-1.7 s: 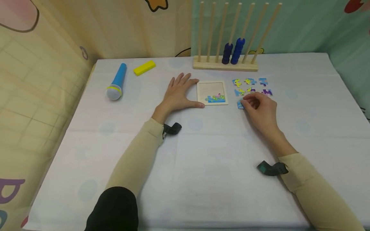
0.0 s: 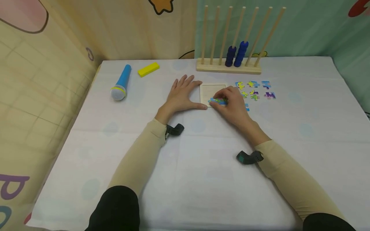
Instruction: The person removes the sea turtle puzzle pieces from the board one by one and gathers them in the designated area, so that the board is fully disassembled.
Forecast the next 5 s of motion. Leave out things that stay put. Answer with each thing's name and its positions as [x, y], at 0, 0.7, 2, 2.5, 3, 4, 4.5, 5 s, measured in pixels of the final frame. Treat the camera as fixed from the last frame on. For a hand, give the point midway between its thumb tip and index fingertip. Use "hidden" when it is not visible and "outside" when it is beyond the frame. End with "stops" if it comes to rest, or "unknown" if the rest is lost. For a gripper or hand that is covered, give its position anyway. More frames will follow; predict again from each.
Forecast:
blue and green edge puzzle piece: [214, 101] [215, 100] [222, 100] [256, 103] [259, 109] stops
right hand: [213, 100] [211, 100] [224, 94] [258, 98] [262, 102] [254, 98] [224, 91] [222, 96]

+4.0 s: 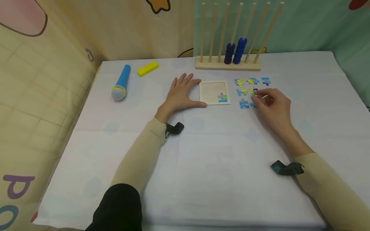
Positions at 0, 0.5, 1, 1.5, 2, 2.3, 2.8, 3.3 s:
right hand: [253, 95] [223, 88] [221, 94] stops

